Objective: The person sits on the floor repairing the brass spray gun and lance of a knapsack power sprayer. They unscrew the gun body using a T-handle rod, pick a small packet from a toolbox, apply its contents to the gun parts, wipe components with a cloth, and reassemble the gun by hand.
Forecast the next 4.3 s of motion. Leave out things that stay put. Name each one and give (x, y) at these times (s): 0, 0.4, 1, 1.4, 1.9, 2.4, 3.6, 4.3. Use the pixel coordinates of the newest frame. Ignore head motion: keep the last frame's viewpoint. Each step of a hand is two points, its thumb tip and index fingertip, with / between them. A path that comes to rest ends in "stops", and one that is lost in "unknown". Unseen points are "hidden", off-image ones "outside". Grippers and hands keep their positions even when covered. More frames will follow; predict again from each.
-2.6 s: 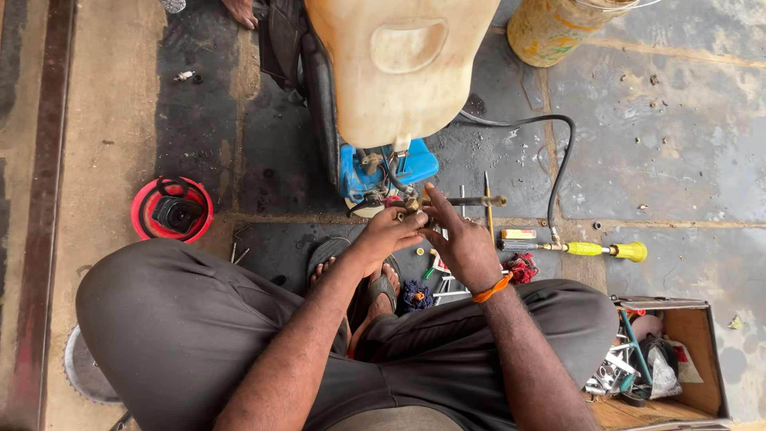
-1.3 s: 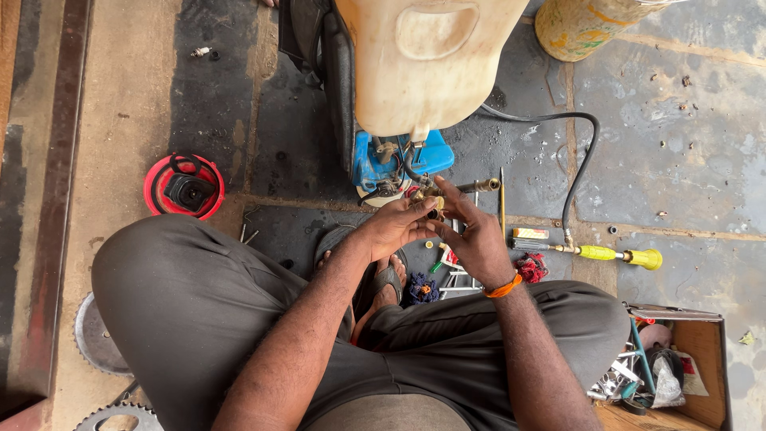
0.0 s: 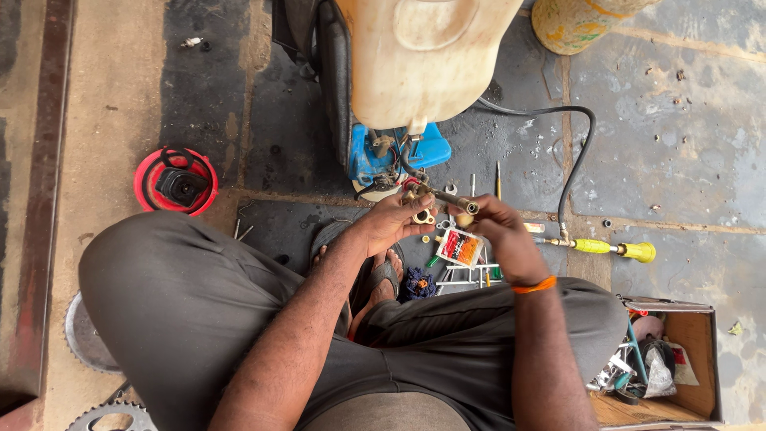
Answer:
brass spray gun body with metal pipe: (421, 204) (442, 193) (444, 193) (448, 193) (457, 202) (455, 188) stops
small brass plunger piece: (464, 219) (467, 201) (477, 196) (484, 192) (501, 205) (501, 196) (505, 179) (498, 183)
left hand: (428, 195)/(434, 200) (406, 160)/(451, 191) (403, 160)/(457, 194) (403, 162)/(461, 189) (445, 177)/(463, 190) (467, 192)/(469, 195) (455, 186)/(462, 189) (465, 176)/(467, 178)
right hand: (474, 227)/(460, 210) (459, 213)/(466, 196) (438, 222)/(435, 212) (468, 202)/(485, 185) (480, 224)/(504, 206) (473, 209)/(499, 193) (476, 199)/(509, 175) (469, 192)/(502, 172)

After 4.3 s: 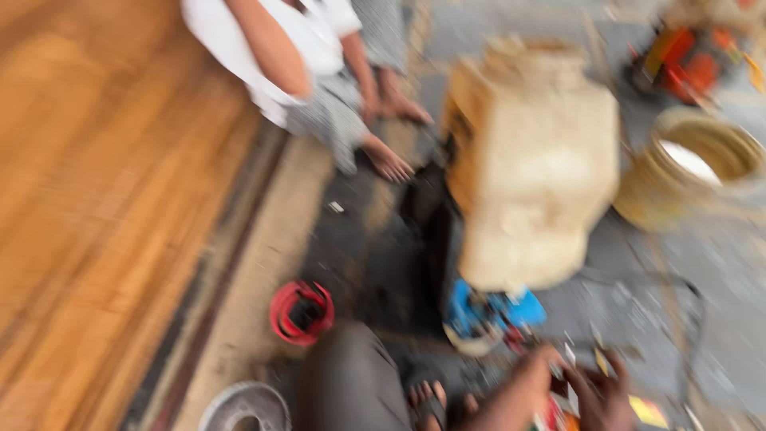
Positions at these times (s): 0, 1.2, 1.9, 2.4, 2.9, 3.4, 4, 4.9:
brass spray gun body with metal pipe: (549, 354) (548, 362) (542, 365) stops
small brass plunger piece: (601, 358) hidden (588, 364) (589, 373) (592, 380) (554, 395) stops
left hand: (564, 346)/(566, 348) (553, 361)/(555, 365) (542, 367)/(541, 366) (538, 370)/(536, 371) (544, 369)/(538, 369) (552, 373)/(544, 371) stops
right hand: (568, 363)/(604, 347) (551, 384)/(603, 369) (538, 385)/(585, 369) (536, 387)/(589, 370) (556, 401)/(588, 378) outside/(564, 395) (569, 430)/(563, 399) (563, 426)/(553, 392)

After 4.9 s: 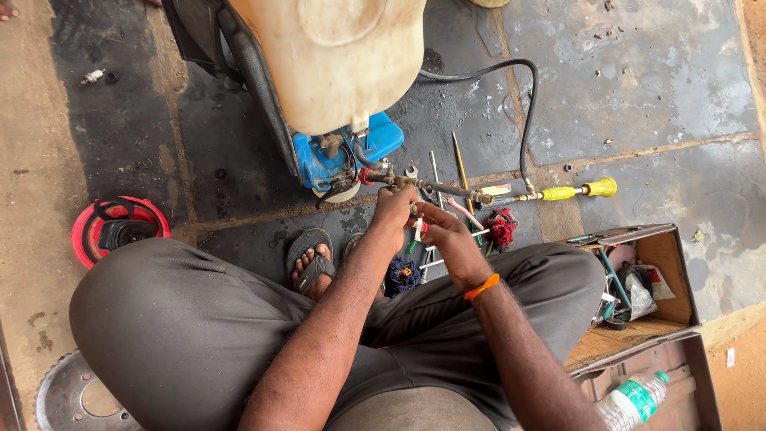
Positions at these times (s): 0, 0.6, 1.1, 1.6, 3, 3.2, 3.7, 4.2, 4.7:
right hand: (426, 234)/(415, 207) (444, 234)/(424, 203) (425, 237)/(413, 212) (444, 242)/(421, 207) (428, 234)/(420, 213) (423, 237)/(418, 213) (421, 234)/(416, 210) (416, 224)/(414, 212) (430, 235)/(418, 207)

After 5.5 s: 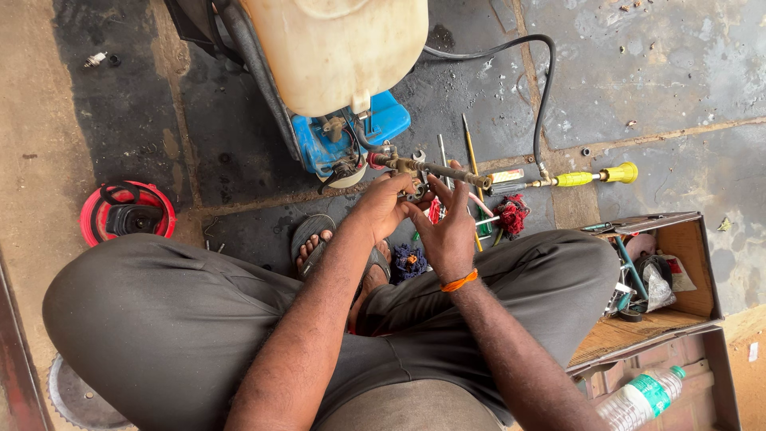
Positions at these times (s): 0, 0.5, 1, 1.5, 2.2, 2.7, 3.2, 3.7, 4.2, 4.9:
right hand: (404, 209)/(456, 162) (406, 197)/(453, 170) (438, 211)/(443, 182) (425, 223)/(414, 192) (449, 227)/(433, 201) (442, 205)/(423, 211) (449, 192)/(429, 192) (439, 227)/(423, 190) (453, 221)/(432, 201) (441, 221)/(423, 195)

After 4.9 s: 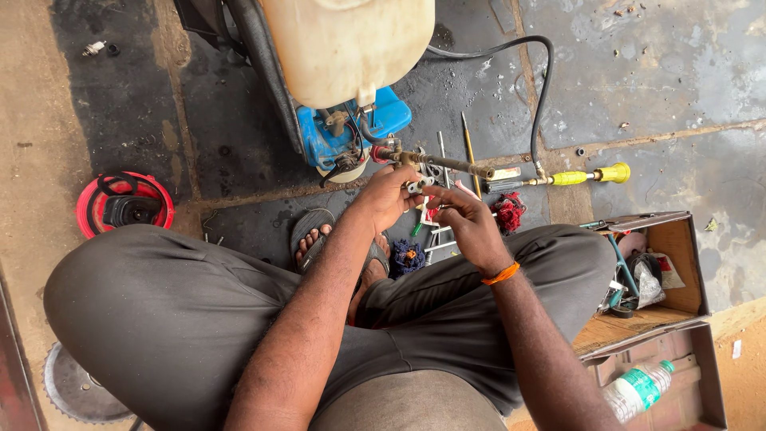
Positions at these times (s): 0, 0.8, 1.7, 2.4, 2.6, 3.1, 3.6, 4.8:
small brass plunger piece: hidden hidden (435, 224) (417, 207) hidden hidden hidden hidden
dark blue cloth rag: (407, 256) (407, 256) (407, 256) (407, 256) (407, 256) (407, 256) (407, 256) (413, 217)
left hand: (414, 173)/(414, 170) (414, 176)/(414, 176) (397, 173)/(403, 169) (410, 175)/(408, 177) (412, 175)/(413, 177) (414, 178)/(412, 175) (417, 176)/(416, 178) (422, 168)/(421, 168)
right hand: (440, 215)/(423, 190) (449, 205)/(415, 183) (426, 219)/(415, 186) (420, 216)/(408, 191) (453, 211)/(436, 192) (436, 222)/(417, 193) (411, 250)/(420, 227) (409, 237)/(413, 203)

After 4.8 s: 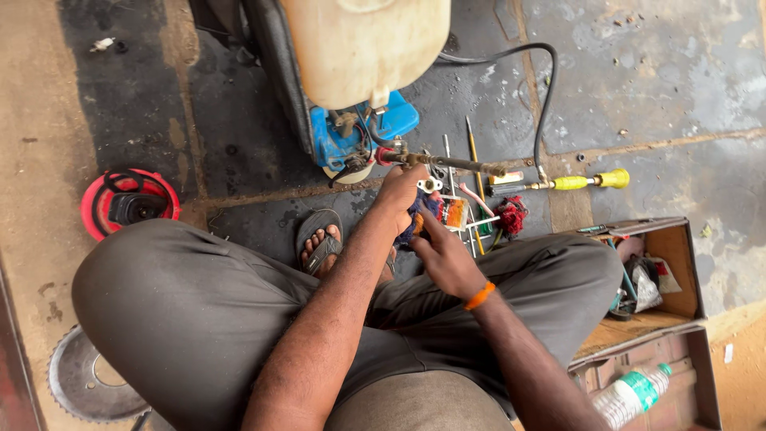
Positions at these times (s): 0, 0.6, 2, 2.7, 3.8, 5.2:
brass spray gun body with metal pipe: (421, 170) (423, 171) (422, 170) (402, 157) (368, 153) (348, 165)
dark blue cloth rag: (420, 218) (417, 230) (409, 258) stops
left hand: (429, 170)/(427, 170) (431, 173)/(428, 172) (423, 170)/(428, 170) (417, 164)/(417, 171) (353, 150)/(367, 152) (342, 164)/(329, 186)
right hand: (417, 237)/(419, 204) (432, 209)/(418, 225) (437, 203)/(451, 174) (420, 181)/(427, 165) (389, 165)/(385, 166) (360, 153)/(324, 153)

